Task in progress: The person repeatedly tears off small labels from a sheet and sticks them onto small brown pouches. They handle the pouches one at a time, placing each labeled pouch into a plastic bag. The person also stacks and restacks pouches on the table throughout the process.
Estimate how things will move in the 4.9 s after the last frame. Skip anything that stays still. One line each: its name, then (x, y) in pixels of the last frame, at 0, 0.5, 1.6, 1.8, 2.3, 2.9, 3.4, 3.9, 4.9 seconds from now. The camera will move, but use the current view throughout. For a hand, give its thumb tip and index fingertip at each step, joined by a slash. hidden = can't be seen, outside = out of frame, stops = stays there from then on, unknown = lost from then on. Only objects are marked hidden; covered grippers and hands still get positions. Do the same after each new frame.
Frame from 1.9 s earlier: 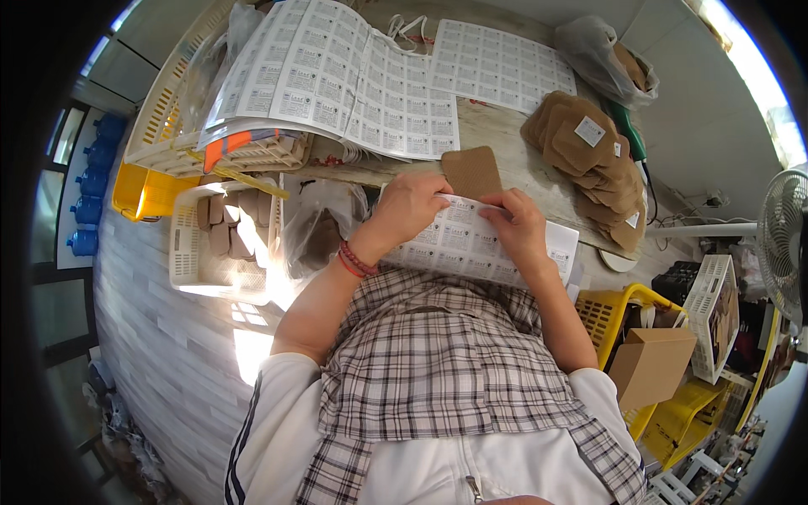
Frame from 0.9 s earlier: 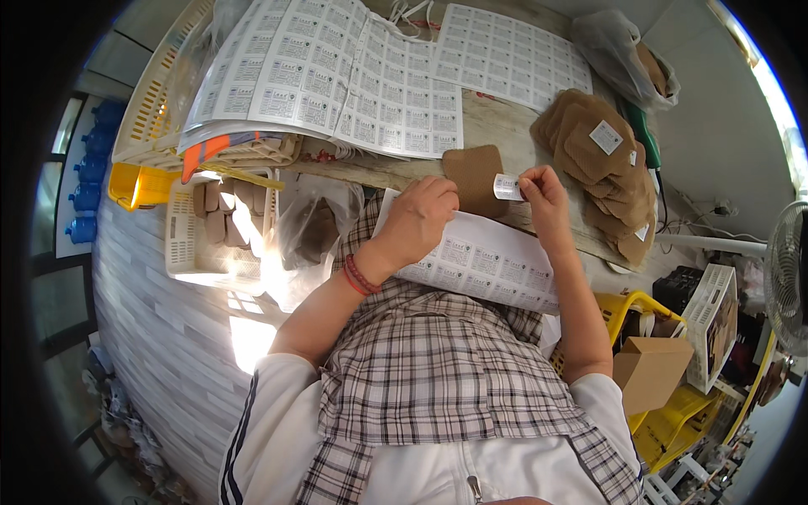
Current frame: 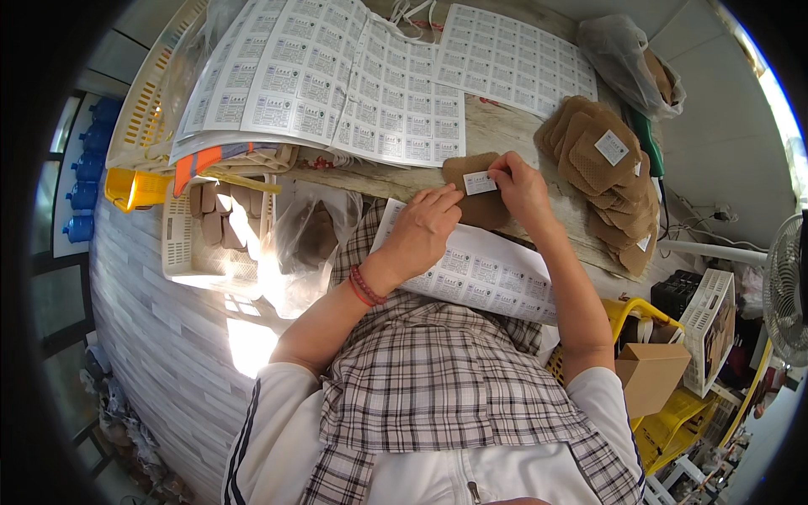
white sheet of printed labels: (470, 265) (470, 269) (470, 269) (470, 269) (477, 266) (469, 247) (468, 244) (470, 253) (470, 253)
small white label: (480, 183) (480, 182) (479, 183) (482, 183) (609, 140) (599, 140) stops
small brown pouch: (476, 192) (478, 192) (478, 191) (478, 190) (593, 146) (587, 152) stops
large clear plastic bag: (313, 240) (313, 240) (313, 240) (313, 240) (313, 240) (317, 242) (306, 251) (266, 257) (310, 292)
left hand: (450, 225)/(450, 219) (450, 224)/(451, 220) (453, 225)/(454, 221) (450, 226)/(450, 223) (451, 224)/(457, 213) (297, 252)/(292, 233) (252, 252)/(262, 240) (198, 265)/(210, 245) (292, 251)/(291, 250)
right hand: (494, 172)/(496, 170) (494, 171)/(496, 171) (501, 170)/(508, 149) (495, 175)/(505, 166) (628, 141)/(654, 131) (498, 200)/(497, 179) (395, 246)/(384, 223) (306, 300)/(296, 288) (316, 379)/(303, 370)

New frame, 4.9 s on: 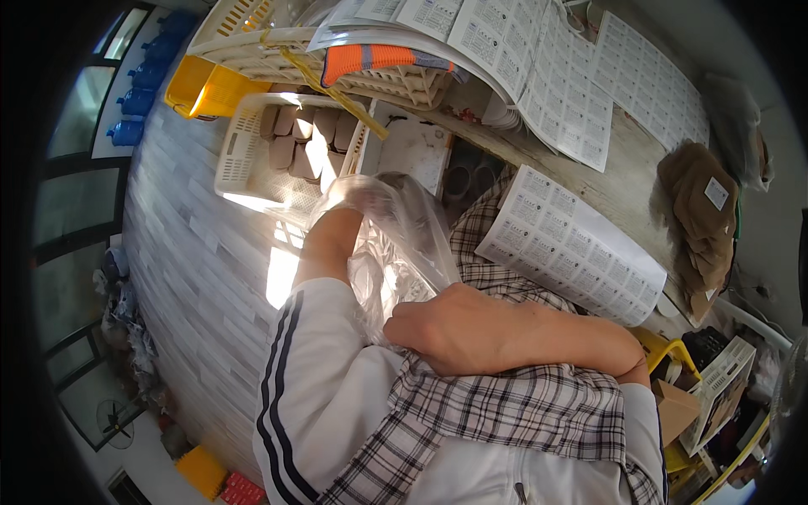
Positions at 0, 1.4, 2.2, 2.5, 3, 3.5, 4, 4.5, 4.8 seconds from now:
large clear plastic bag: (398, 246) hidden (697, 54) (709, 63) (701, 73) (702, 80) stops
stack of brown pouches: hidden (675, 54) (665, 101) (670, 103) (658, 92) (655, 99) (673, 66) (689, 31) (641, 46)

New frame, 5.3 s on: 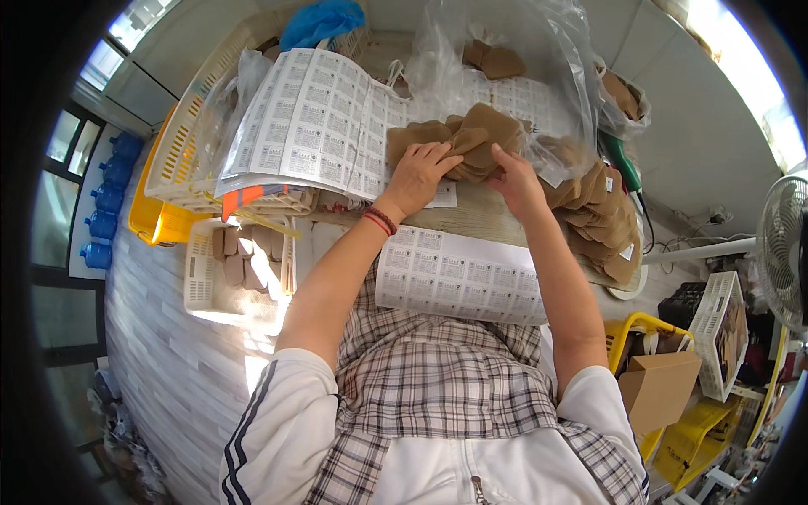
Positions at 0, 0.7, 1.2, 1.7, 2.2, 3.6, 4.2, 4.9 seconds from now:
stack of brown pouches: (461, 143) (468, 150) (445, 164) (449, 179) (436, 181) (402, 232) (435, 222) (412, 237)
left hand: (437, 170)/(460, 160) (451, 156)/(434, 123) (416, 155)/(435, 147) (418, 158)/(442, 159) (412, 153)/(436, 156) (389, 230)/(398, 210) (403, 199)/(426, 194) (398, 231)/(411, 218)
right hand: (499, 144)/(492, 149) (500, 158)/(500, 155) (474, 176)/(491, 159) (481, 199)/(475, 193) (503, 197)/(495, 194) (450, 126)/(448, 117) (449, 187)/(449, 185) (425, 166)/(418, 137)

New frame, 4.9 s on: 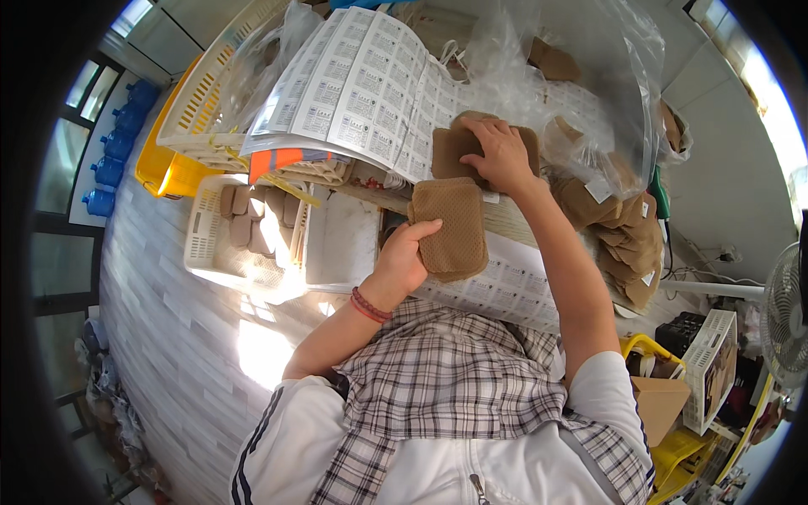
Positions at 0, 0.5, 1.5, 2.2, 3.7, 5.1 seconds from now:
stack of brown pouches: (449, 229) (463, 221) (456, 234) (465, 250) (494, 154) (496, 171)
small brown pouch: hidden hidden hidden hidden (496, 152) (501, 170)
left hand: (437, 221)/(450, 208) (427, 199)/(455, 187) (443, 218)/(459, 206) (450, 238)/(468, 227) (480, 146)/(467, 131) (433, 237)/(433, 238)
right hand: (468, 156)/(466, 124) (500, 181)/(491, 183) (559, 124)/(552, 119) (516, 171)/(486, 152) (502, 152)/(518, 146) (473, 273)/(474, 269)

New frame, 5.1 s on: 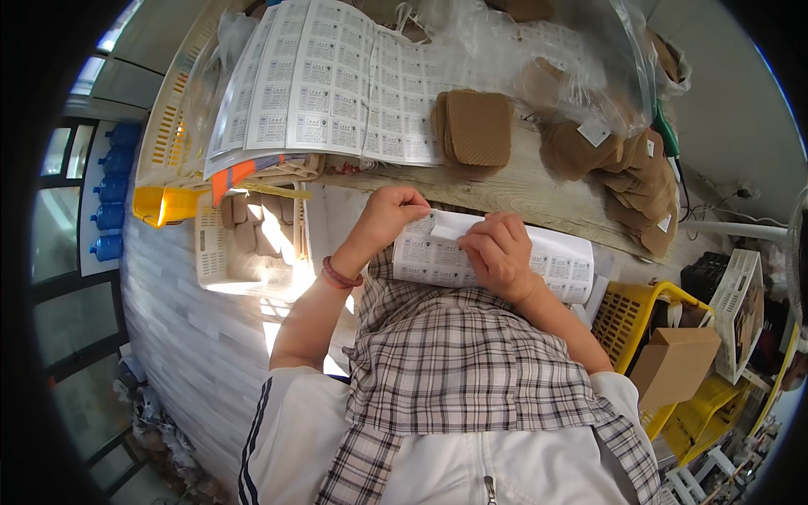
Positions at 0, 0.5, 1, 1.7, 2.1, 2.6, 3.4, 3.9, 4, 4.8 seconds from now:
white sheet of printed labels: (490, 256) (485, 237) (485, 237) (485, 237) (485, 237) (485, 237) (517, 246) (506, 251) stops
small white label: (447, 230) (493, 121) (485, 126) (485, 123) (482, 128) (481, 124) (631, 151) (632, 160) (630, 160) (667, 169)
small brown pouch: (478, 128) (478, 128) (478, 129) (479, 132) (478, 134) (478, 132) (625, 157) (626, 164) (625, 164) (661, 175)
small brown pouch: hidden hidden hidden hidden hidden hidden (593, 232) (578, 217) (575, 216) (537, 97)
left hand: (423, 211)/(424, 211) (466, 159)/(470, 137) (468, 161)/(470, 140) (477, 166)/(479, 123) (473, 170)/(475, 132) (473, 168)/(490, 123) (471, 208)/(473, 194) (571, 219)/(551, 199) (572, 221)/(557, 204) (495, 135)/(508, 112)
right hand: (469, 243)/(466, 239) (505, 111)/(507, 113) (498, 116)/(501, 117) (497, 116)/(500, 114) (499, 118)/(506, 107) (504, 109)/(508, 106) (652, 162)/(659, 155) (644, 172)/(649, 167) (642, 171)/(647, 166) (693, 184)/(711, 186)

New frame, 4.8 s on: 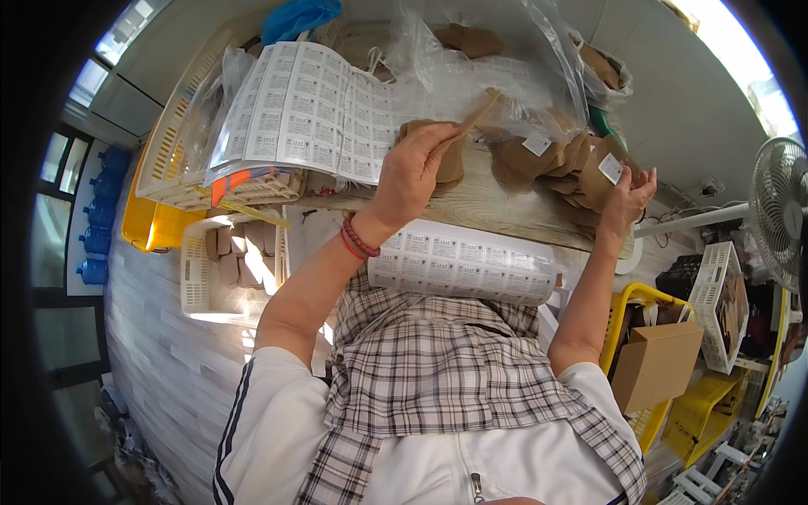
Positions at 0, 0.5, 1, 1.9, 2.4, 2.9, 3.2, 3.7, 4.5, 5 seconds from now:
white sheet of printed labels: (462, 263) (454, 261) (462, 265) (464, 259) (464, 241) (455, 254) (454, 244) stops
small white label: (611, 168) (598, 179) stops
small brown pouch: (606, 174) (595, 186) stops
small brown pouch: (477, 116) (442, 161) stops
small white label: hidden hidden (396, 227) (387, 235) (417, 199) (418, 210) (460, 147) (447, 156) stops
left hand: (442, 150)/(452, 130) (374, 210)/(372, 197) (386, 245)/(388, 219) (379, 211)/(385, 208) (393, 183)/(409, 175) (390, 200)/(396, 200) (407, 188)/(411, 172) (429, 188)/(434, 169) (435, 198)/(443, 159) (437, 197)/(443, 160)
right hand: (636, 173)/(654, 171) (426, 229)/(435, 215) (411, 229)/(419, 217) (406, 250)/(400, 245) (428, 212)/(431, 208) (434, 207)/(438, 201) (475, 146)/(473, 148) (461, 153)/(460, 155) (459, 155)/(458, 158) (472, 155)/(482, 155)

